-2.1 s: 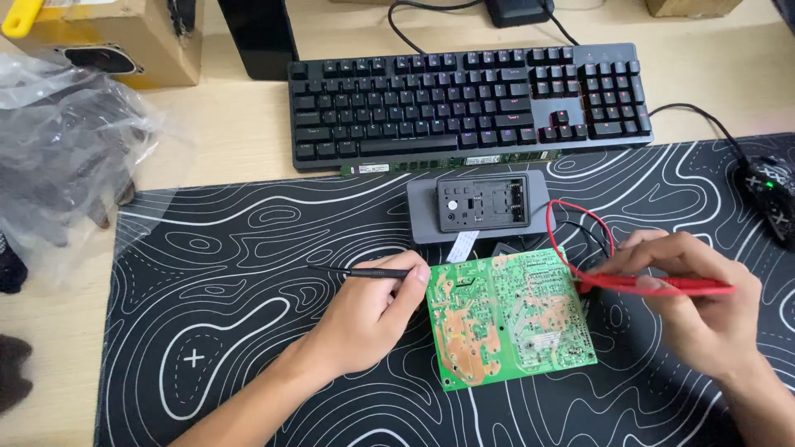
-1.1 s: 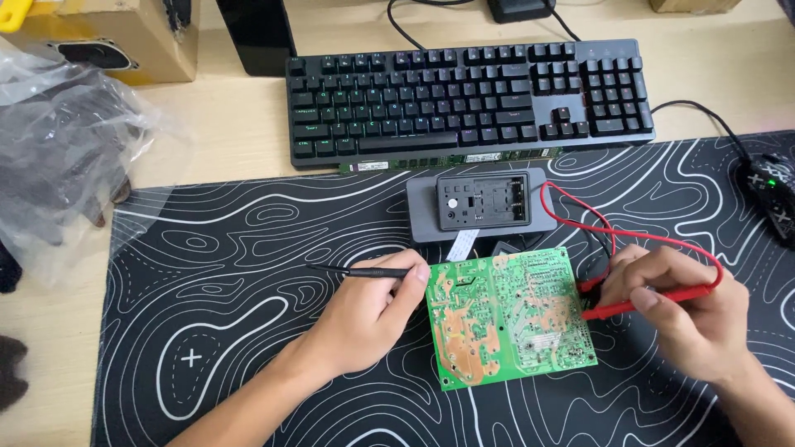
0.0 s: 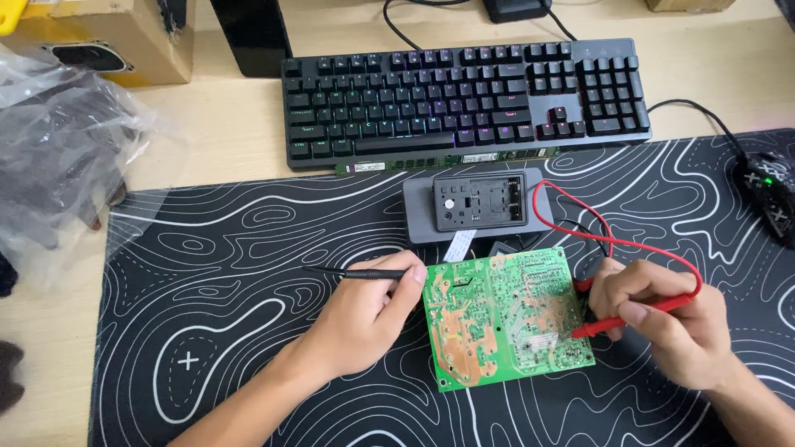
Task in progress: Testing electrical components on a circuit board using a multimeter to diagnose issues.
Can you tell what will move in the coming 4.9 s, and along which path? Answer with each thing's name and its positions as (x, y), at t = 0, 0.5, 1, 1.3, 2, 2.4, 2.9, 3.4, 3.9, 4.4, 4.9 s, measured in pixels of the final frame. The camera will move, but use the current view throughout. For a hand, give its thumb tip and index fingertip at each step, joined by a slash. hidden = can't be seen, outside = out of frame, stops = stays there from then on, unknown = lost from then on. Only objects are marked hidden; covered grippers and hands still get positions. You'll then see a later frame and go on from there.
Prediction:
red multimeter probe: (631, 317) (601, 329) (564, 334) (558, 341) (541, 336) (548, 321) (552, 311) (548, 321) (538, 317) (550, 304) (585, 287)
right hand: (627, 301)/(621, 323) (596, 321)/(588, 332) (565, 344)/(548, 325) (548, 357)/(533, 328) (551, 347)/(513, 322) (558, 331)/(525, 307) (562, 316)/(530, 296) (559, 327)/(525, 304) (552, 327)/(519, 303) (564, 310)/(533, 293) (593, 283)/(560, 278)

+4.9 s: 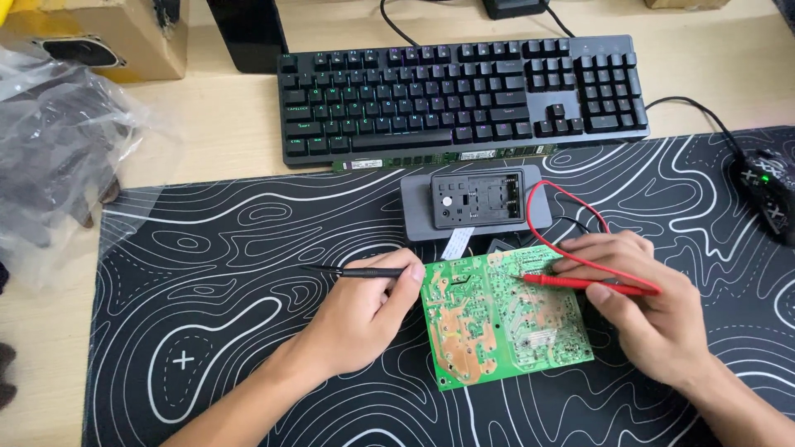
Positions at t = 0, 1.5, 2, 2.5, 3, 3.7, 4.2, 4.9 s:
red multimeter probe: (584, 284) (590, 322) (620, 284) (638, 275) (628, 264) (632, 263) (629, 255) (626, 259)
right hand: (592, 281)/(559, 275) (572, 335)/(562, 302) (599, 286)/(590, 277) (625, 266)/(614, 273) (619, 258)/(601, 259) (622, 255)/(608, 266) (618, 251)/(602, 259) (615, 252)/(607, 264)

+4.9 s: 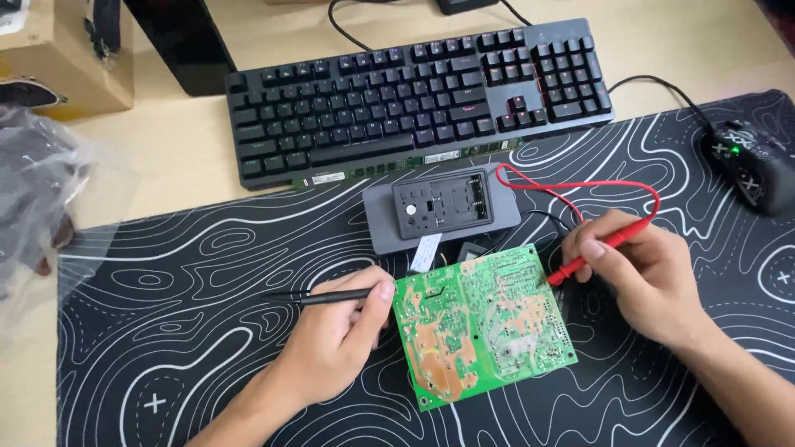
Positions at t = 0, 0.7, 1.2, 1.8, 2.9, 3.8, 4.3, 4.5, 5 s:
red multimeter probe: (599, 250) (599, 270) (602, 282) (598, 300) (575, 315) (537, 340) (505, 364) (500, 349) (503, 319)
right hand: (587, 243)/(580, 257) (583, 261)/(580, 281) (586, 273)/(592, 306) (583, 292)/(593, 322) (559, 322)/(562, 335) (522, 359)/(505, 344) (492, 375)/(469, 358) (496, 356)/(463, 342) (499, 328)/(474, 308)

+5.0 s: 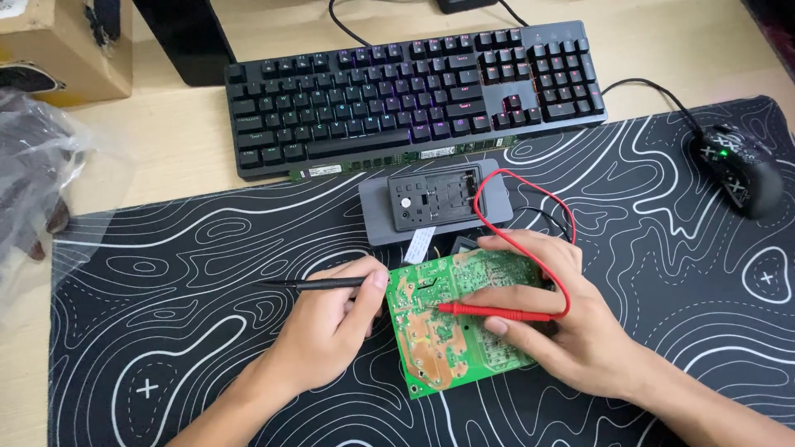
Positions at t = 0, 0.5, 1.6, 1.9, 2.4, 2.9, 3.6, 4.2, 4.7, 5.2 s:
red multimeter probe: (494, 312) (502, 304) (535, 273) (545, 267) (563, 255) (584, 248) (567, 251) (583, 239) (593, 234) (598, 239)
right hand: (491, 320)/(467, 300) (499, 310)/(473, 299) (533, 275)/(504, 273) (537, 270)/(514, 267) (558, 260)/(535, 258) (575, 251)/(552, 251) (558, 250)/(539, 256) (574, 237)/(559, 246) (585, 234)/(570, 246) (592, 240)/(576, 253)

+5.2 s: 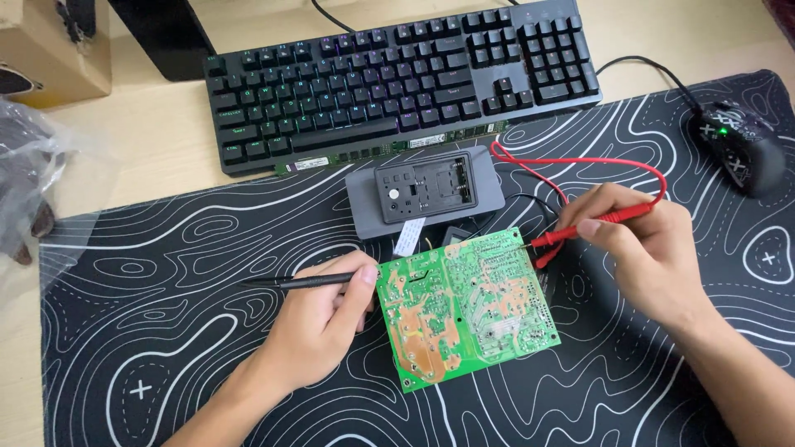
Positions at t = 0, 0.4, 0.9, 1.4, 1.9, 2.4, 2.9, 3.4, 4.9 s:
red multimeter probe: (591, 225) (593, 237) (594, 249) (594, 255) (593, 268) (592, 274) (547, 298) (503, 340) (501, 298)
right hand: (585, 225)/(569, 239) (588, 236)/(585, 256) (584, 247)/(593, 267) (584, 254)/(585, 275) (581, 264)/(593, 287) (580, 269)/(594, 292) (539, 298)/(530, 308) (498, 354)/(470, 332) (496, 305)/(476, 290)

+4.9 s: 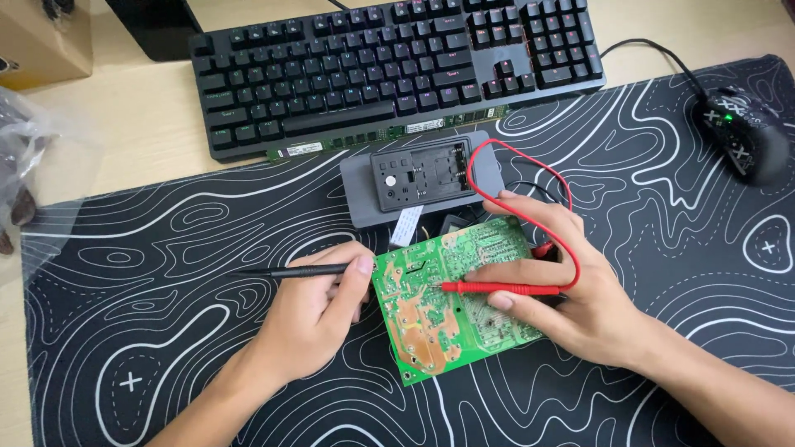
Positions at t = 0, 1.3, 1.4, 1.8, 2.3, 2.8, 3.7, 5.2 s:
red multimeter probe: (501, 288) (547, 241) (549, 240) (569, 232) (591, 228) (605, 263) (603, 283) (569, 261)
right hand: (496, 295)/(475, 279) (538, 241)/(510, 235) (538, 241)/(513, 237) (558, 234)/(531, 233) (580, 232)/(554, 240) (584, 257)/(565, 275) (583, 278)/(569, 297) (545, 261)/(537, 266)

